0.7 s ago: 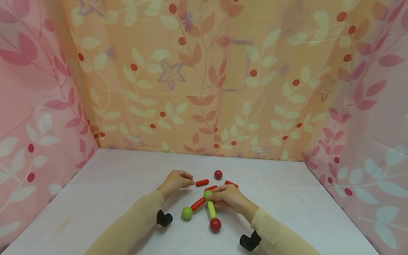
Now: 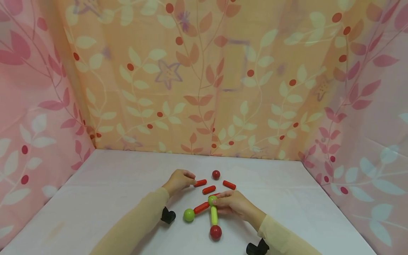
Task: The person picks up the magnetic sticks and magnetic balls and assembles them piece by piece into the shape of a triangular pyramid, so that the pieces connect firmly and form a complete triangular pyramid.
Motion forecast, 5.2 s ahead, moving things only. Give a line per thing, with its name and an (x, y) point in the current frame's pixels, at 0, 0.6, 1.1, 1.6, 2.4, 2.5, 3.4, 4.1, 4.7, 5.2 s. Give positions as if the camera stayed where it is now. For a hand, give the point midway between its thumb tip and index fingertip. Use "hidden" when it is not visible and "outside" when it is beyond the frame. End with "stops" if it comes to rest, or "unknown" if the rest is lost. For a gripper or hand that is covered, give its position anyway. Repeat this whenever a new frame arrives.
green magnetic ball: (189, 215) (191, 215) (190, 214) (188, 208) (190, 205) (190, 205) (190, 202) stops
red magnetic ball: (215, 232) (216, 236) (215, 234) (210, 230) (208, 229) (208, 229) (204, 227) stops
red magnetic stick: (200, 183) (201, 183) (187, 189) (185, 193) (178, 196) (176, 196) (186, 216) (191, 213) stops
left hand: (195, 182) (198, 185) (183, 193) (180, 195) (176, 201) (174, 201) (184, 221) (190, 217) (193, 216) (192, 220)

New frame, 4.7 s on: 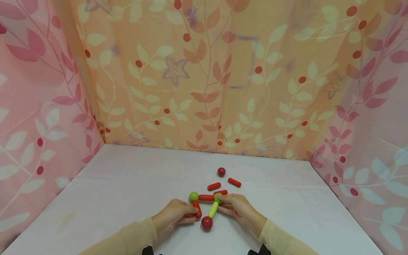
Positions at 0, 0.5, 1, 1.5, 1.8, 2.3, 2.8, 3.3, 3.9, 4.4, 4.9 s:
green magnetic ball: (194, 197) (194, 197) (194, 195) (196, 193) (196, 192) (197, 191) (197, 191) stops
green magnetic ball: (218, 198) (218, 198) (216, 206) (214, 209) stops
red magnetic ball: (207, 223) (207, 223) (195, 223) (189, 219) (188, 219) (188, 217) (186, 214) (185, 212) stops
green magnetic stick: (213, 210) (213, 210) (206, 215) (202, 214) (202, 214) (201, 213) (200, 212) stops
red magnetic stick: (197, 209) (197, 209) (194, 207) (192, 204) (192, 203) (193, 202) (193, 201) stops
left hand: (197, 212) (196, 216) (192, 209) (190, 206) (190, 206) (190, 204) (190, 202) (188, 200) (188, 199) (185, 202) (183, 213)
right hand: (218, 197) (218, 198) (216, 206) (215, 211) (217, 198) (198, 186) (193, 191) (193, 195) stops

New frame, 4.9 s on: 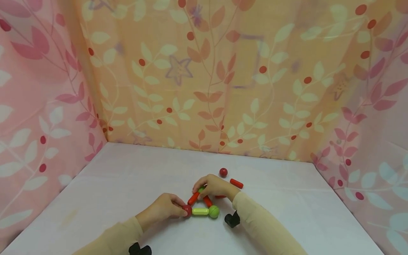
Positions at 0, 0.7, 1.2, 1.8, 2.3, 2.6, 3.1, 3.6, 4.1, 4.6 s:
red magnetic stick: (216, 187) (216, 187) (216, 187) (216, 187) (216, 187) (216, 187) (216, 187) (217, 187) (211, 177) (197, 182)
left hand: (184, 214) (185, 211) (184, 211) (184, 209) (193, 182) (205, 178) (213, 184) (215, 189) (209, 181) (194, 186)
right hand: (194, 197) (194, 197) (202, 183) (219, 185) (223, 188) (222, 191) (223, 192) (221, 195) (222, 197) (223, 200)

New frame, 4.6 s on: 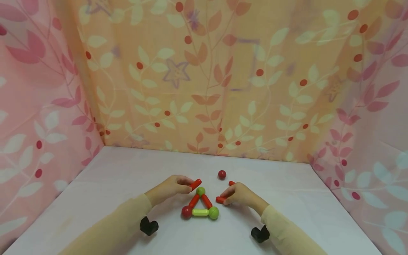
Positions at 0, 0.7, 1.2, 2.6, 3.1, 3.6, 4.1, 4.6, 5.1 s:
red magnetic stick: (196, 184) (188, 193) (189, 197) stops
left hand: (192, 188) (187, 198) (188, 202) (189, 204) (188, 204) (188, 203) (185, 188) (187, 183) (189, 182)
right hand: (222, 202) (221, 195) (217, 196) (214, 201) (214, 201) (217, 197) (235, 176) (236, 180) (236, 185)

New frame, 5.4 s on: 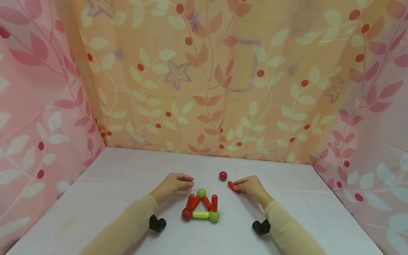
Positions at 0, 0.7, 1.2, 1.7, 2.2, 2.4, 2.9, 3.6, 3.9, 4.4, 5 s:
red magnetic stick: (234, 187) (211, 185) (204, 182) (202, 184) (202, 185) (203, 186) stops
left hand: (192, 183) (199, 183) (202, 181) (201, 182) (201, 185) (202, 186) (202, 189) (191, 196) (192, 198) (193, 198) (196, 190)
right hand: (234, 187) (211, 185) (204, 182) (202, 183) (202, 185) (202, 186) (204, 189) (215, 197) (214, 198) (211, 199) (209, 191)

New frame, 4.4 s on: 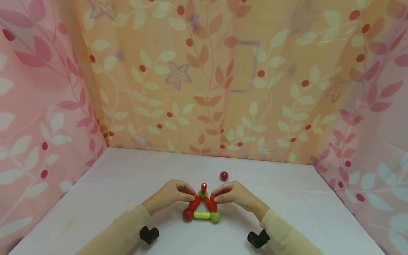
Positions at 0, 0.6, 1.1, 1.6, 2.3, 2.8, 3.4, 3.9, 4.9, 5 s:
left hand: (194, 198) (197, 190) (198, 191) (198, 193) (198, 194) (198, 196) stops

